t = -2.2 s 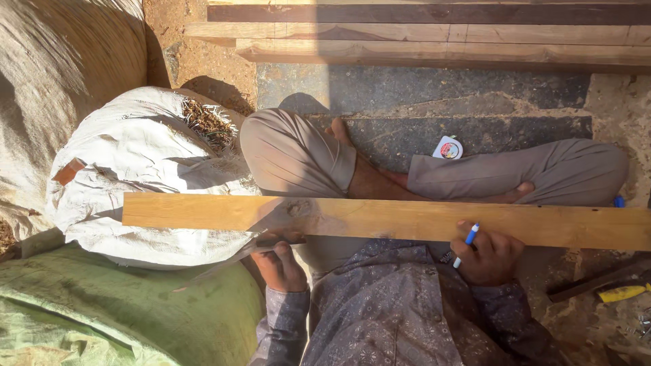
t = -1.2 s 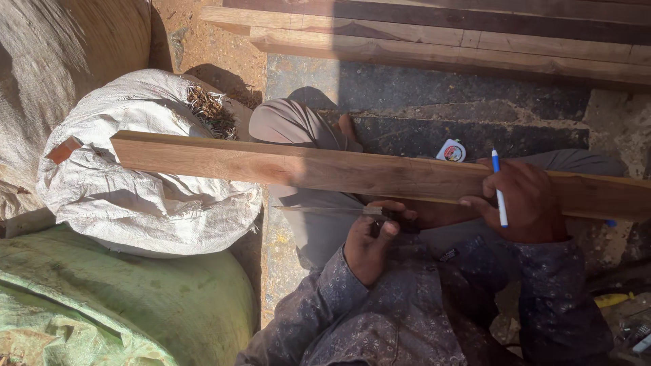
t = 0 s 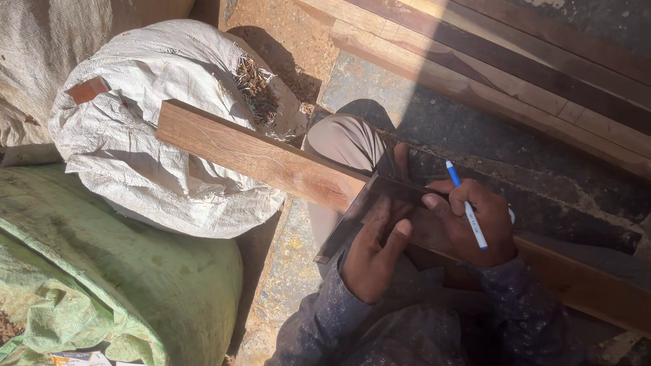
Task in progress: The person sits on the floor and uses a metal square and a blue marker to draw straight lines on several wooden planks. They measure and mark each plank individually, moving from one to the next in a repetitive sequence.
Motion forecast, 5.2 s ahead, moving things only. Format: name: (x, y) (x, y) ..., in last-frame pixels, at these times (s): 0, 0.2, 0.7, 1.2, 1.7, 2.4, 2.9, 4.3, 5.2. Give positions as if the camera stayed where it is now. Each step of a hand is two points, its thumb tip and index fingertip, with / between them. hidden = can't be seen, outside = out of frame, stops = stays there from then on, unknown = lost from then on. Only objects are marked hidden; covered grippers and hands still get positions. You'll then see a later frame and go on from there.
long light-brown wooden plank: (419, 224) (412, 217) (406, 213) (404, 192) (472, 225) (613, 326) (452, 236) (571, 262) (574, 261)
metal try square: (366, 198) (373, 190) (363, 196) (362, 186) (514, 226) outside (650, 359) outside outside
blue and white marker pen: (466, 204) (475, 205) (479, 206) (458, 191) (601, 329) outside outside outside outside
left hand: (406, 230)/(394, 199) (432, 263)/(429, 229) (453, 213)/(427, 173) (248, 134)/(179, 126) (406, 196)/(377, 147) outside (650, 336)/(605, 334) outside outside
right hand: (430, 200)/(457, 211) (436, 199)/(462, 212) (444, 216)/(471, 216) (425, 200)/(449, 202) (560, 298)/(580, 329) outside outside outside outside

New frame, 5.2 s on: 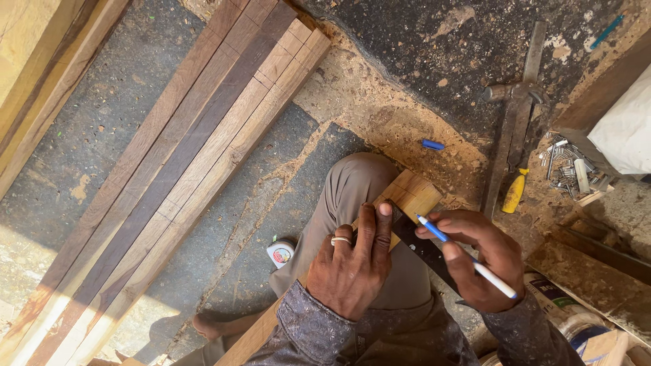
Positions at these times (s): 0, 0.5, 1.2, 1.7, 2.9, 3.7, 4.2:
metal try square: (407, 230) (408, 235) (391, 244) (386, 244) (383, 248) (379, 252) (378, 255)
blue and white marker pen: (467, 256) (456, 248) (456, 256) (441, 265) (438, 265) stops
left hand: (372, 243)/(380, 199) (375, 247)/(381, 203) (377, 266)/(359, 216) (374, 269)/(358, 224) (375, 265)/(353, 225) (375, 265)/(348, 229) (375, 269)/(349, 231)
right hand: (450, 243)/(441, 221) (432, 240)/(430, 225) (438, 262)/(435, 233) (421, 266)/(415, 242) stops

